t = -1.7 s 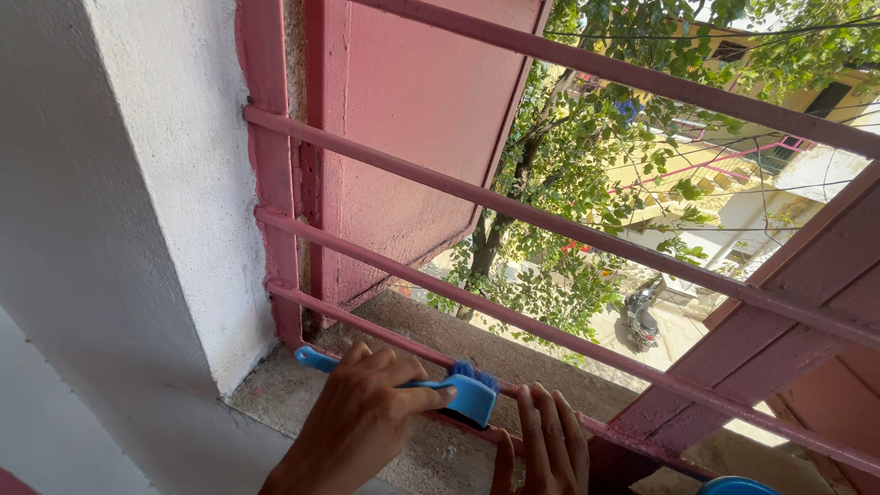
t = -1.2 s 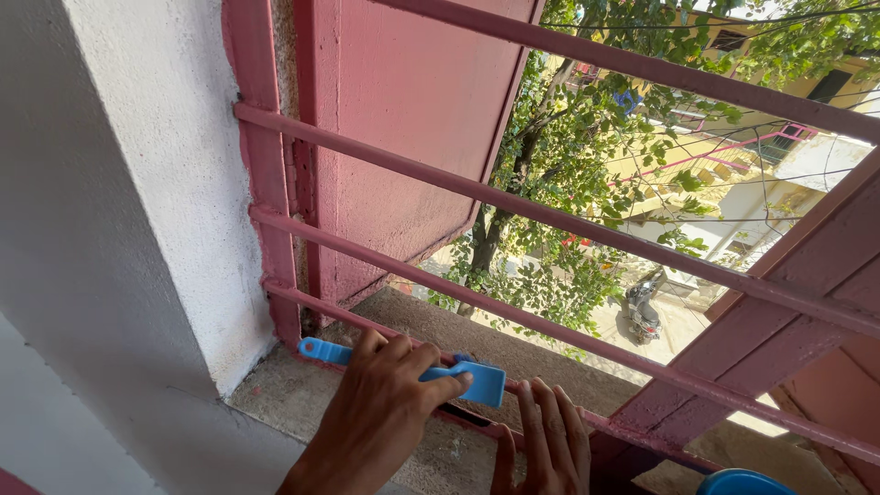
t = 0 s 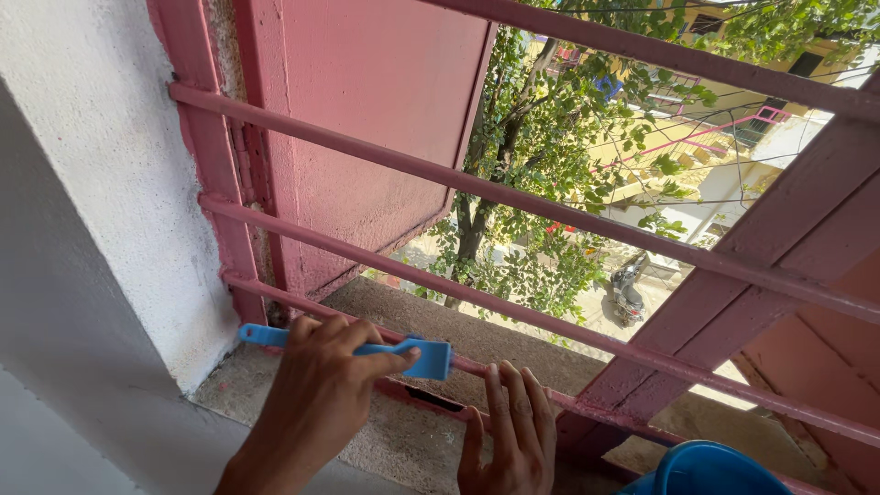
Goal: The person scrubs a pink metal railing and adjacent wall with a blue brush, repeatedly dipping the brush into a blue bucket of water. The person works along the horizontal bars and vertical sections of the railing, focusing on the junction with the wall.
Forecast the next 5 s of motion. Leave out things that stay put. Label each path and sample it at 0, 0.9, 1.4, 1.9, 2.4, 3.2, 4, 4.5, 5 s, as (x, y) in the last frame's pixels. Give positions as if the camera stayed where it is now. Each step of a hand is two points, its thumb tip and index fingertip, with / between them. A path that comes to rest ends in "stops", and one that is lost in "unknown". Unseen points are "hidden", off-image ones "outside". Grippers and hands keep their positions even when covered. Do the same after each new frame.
blue scrub brush: (377, 353) (487, 384) (435, 371) (482, 375) (279, 334) (281, 354) (252, 352) (254, 341) (255, 350)
left hand: (374, 369)/(411, 357) (480, 399)/(518, 392) (429, 389)/(471, 372) (481, 396)/(515, 379) (284, 348)/(308, 314) (297, 357)/(304, 328) (253, 346)/(248, 329) (252, 339)/(247, 318) (256, 345)/(249, 327)
right hand: (473, 411)/(496, 369) (509, 442)/(568, 402) (474, 438)/(515, 403) (487, 444)/(526, 399) (458, 413)/(492, 375) (377, 373)/(389, 325) (384, 363)/(389, 323) (388, 363)/(394, 322) (391, 364)/(396, 322)

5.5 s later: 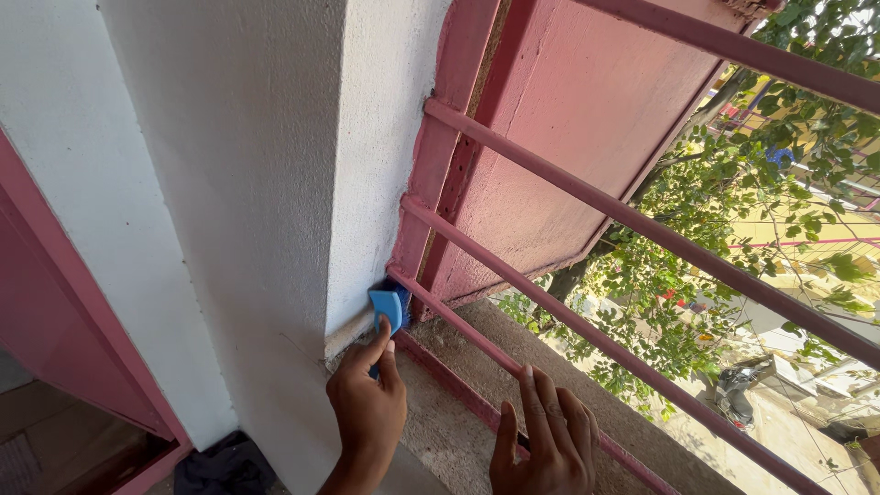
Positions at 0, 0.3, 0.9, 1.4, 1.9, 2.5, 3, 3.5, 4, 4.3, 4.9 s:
blue scrub brush: (384, 333) (390, 327) (384, 370) (399, 385) (441, 402) (454, 366) (398, 314) (389, 246) (379, 230) (417, 252) (486, 315)
left hand: (390, 347)/(386, 320) (395, 340)/(387, 312) (383, 361)/(385, 346) (400, 380)/(400, 364) (444, 406)/(445, 387) (451, 373)/(452, 344) (398, 327)/(397, 302) (395, 268)/(389, 225) (380, 253)/(381, 207) (406, 272)/(414, 231) (480, 328)/(496, 293)

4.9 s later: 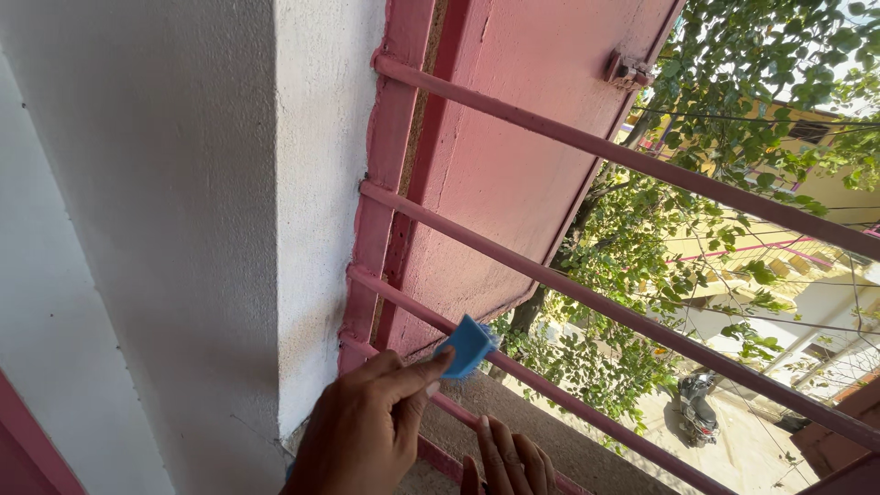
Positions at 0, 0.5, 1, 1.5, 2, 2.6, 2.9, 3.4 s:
blue scrub brush: (435, 371) (367, 335) (319, 326) (362, 342) (421, 378) (419, 374) (376, 354) (354, 333)
left hand: (430, 385)/(442, 349) (369, 345)/(375, 313) (335, 339)/(335, 306) (364, 361)/(371, 325) (426, 362)/(433, 332) (417, 383)/(436, 346) (386, 368)/(390, 325) (360, 346)/(366, 313)

